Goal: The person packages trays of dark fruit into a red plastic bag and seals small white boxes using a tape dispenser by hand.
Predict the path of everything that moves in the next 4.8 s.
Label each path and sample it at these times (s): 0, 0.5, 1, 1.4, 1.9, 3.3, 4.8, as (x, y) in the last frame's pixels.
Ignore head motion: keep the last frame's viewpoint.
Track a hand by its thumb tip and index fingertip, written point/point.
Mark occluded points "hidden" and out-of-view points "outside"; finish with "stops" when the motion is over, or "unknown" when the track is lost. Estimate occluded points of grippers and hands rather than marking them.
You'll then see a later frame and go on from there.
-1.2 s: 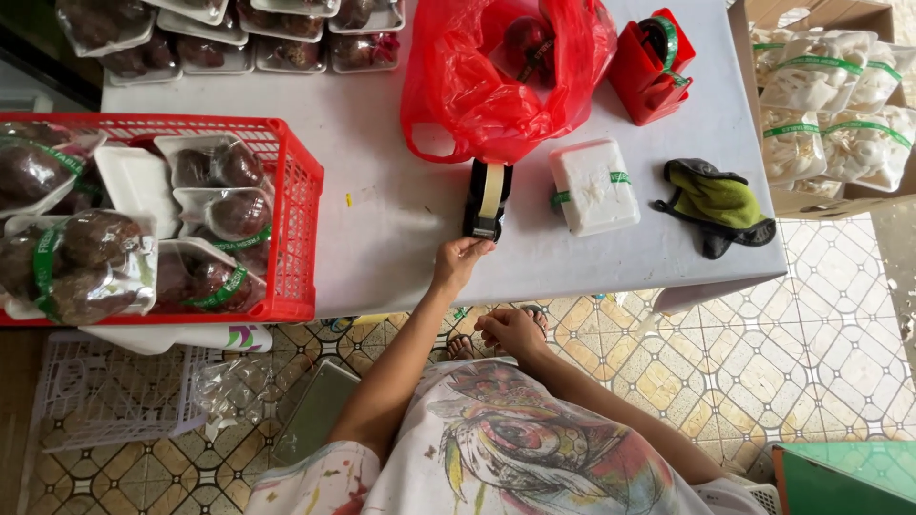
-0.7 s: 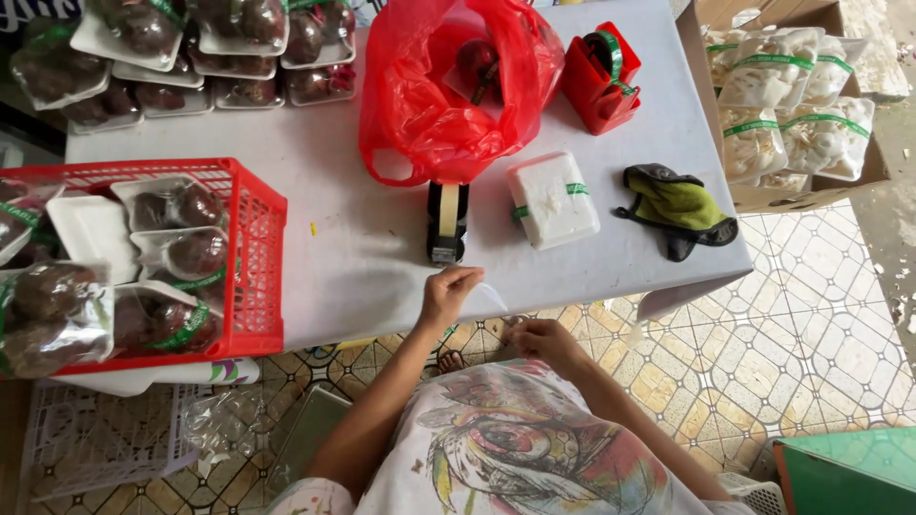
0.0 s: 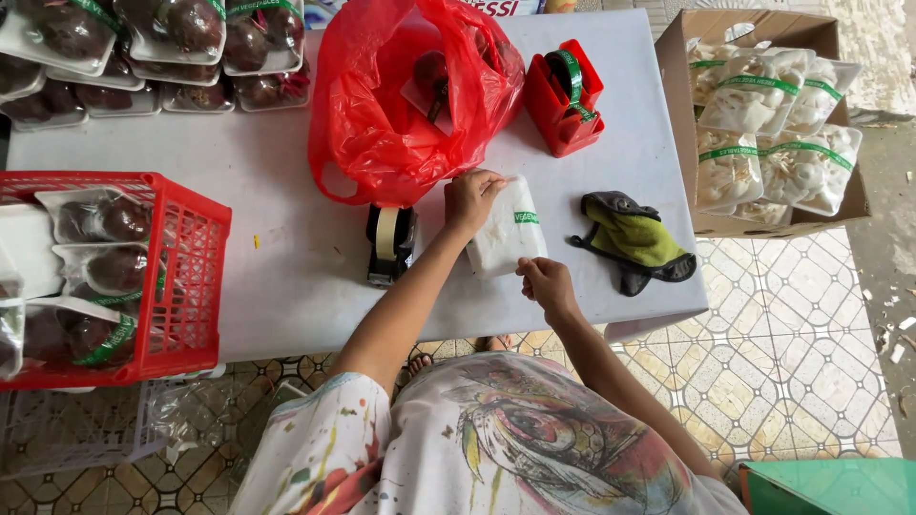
small wrapped white fruit tray with green band: (507, 229) (507, 225) (507, 228) (505, 230) (508, 224) (574, 191) (610, 43)
left hand: (504, 184)/(504, 182) (498, 183)/(497, 180) (496, 181)/(494, 179) (482, 179)/(480, 180) (493, 180)/(486, 184) (622, 208)/(602, 169) (527, 217)/(525, 202)
right hand: (522, 260)/(518, 274) (514, 261)/(508, 275) (512, 260)/(510, 284) (517, 280)/(515, 287) (479, 255)/(497, 211) (616, 209)/(610, 195) (657, 57)/(648, 77)

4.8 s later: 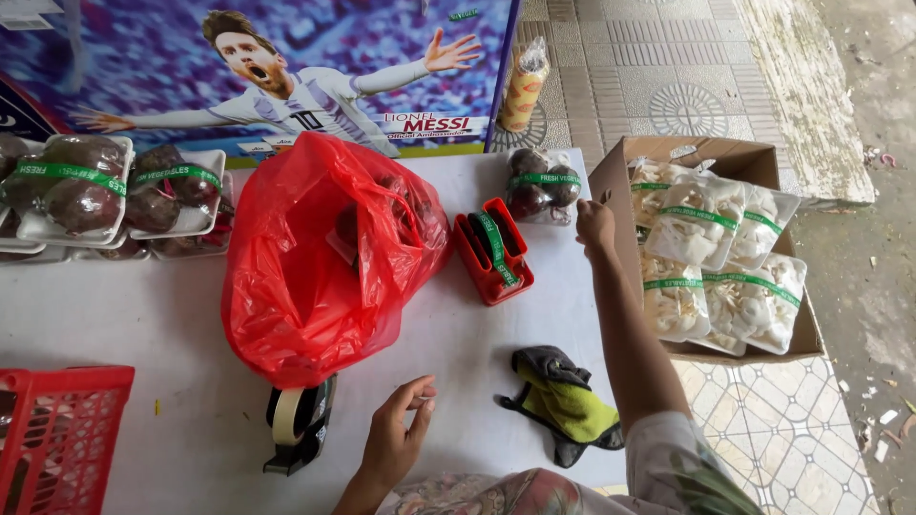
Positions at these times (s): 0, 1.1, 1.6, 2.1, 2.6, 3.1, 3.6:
red tape dispenser with green tape: (492, 252) (568, 295) (565, 296) (566, 298) (572, 296) (570, 296) hidden
large wrapped tray of dark fruit: (349, 233) (355, 232) (351, 217) (358, 224) (341, 223) (259, 258) (282, 310)
green and black cloth: (564, 403) (564, 403) (564, 403) (564, 403) (564, 403) (551, 420) (544, 417)
left hand: (429, 403)/(431, 379) (352, 249)/(350, 249) (331, 223)/(328, 236) (324, 210)/(359, 205) (299, 233)/(309, 223) (160, 295)/(175, 267) (157, 375)/(206, 296)
right hand: (583, 201)/(576, 219) (542, 336)/(621, 311) (539, 334)/(613, 312) (536, 336)/(607, 312) (540, 342)/(609, 314) (583, 406)/(578, 378) (603, 380)/(610, 348)

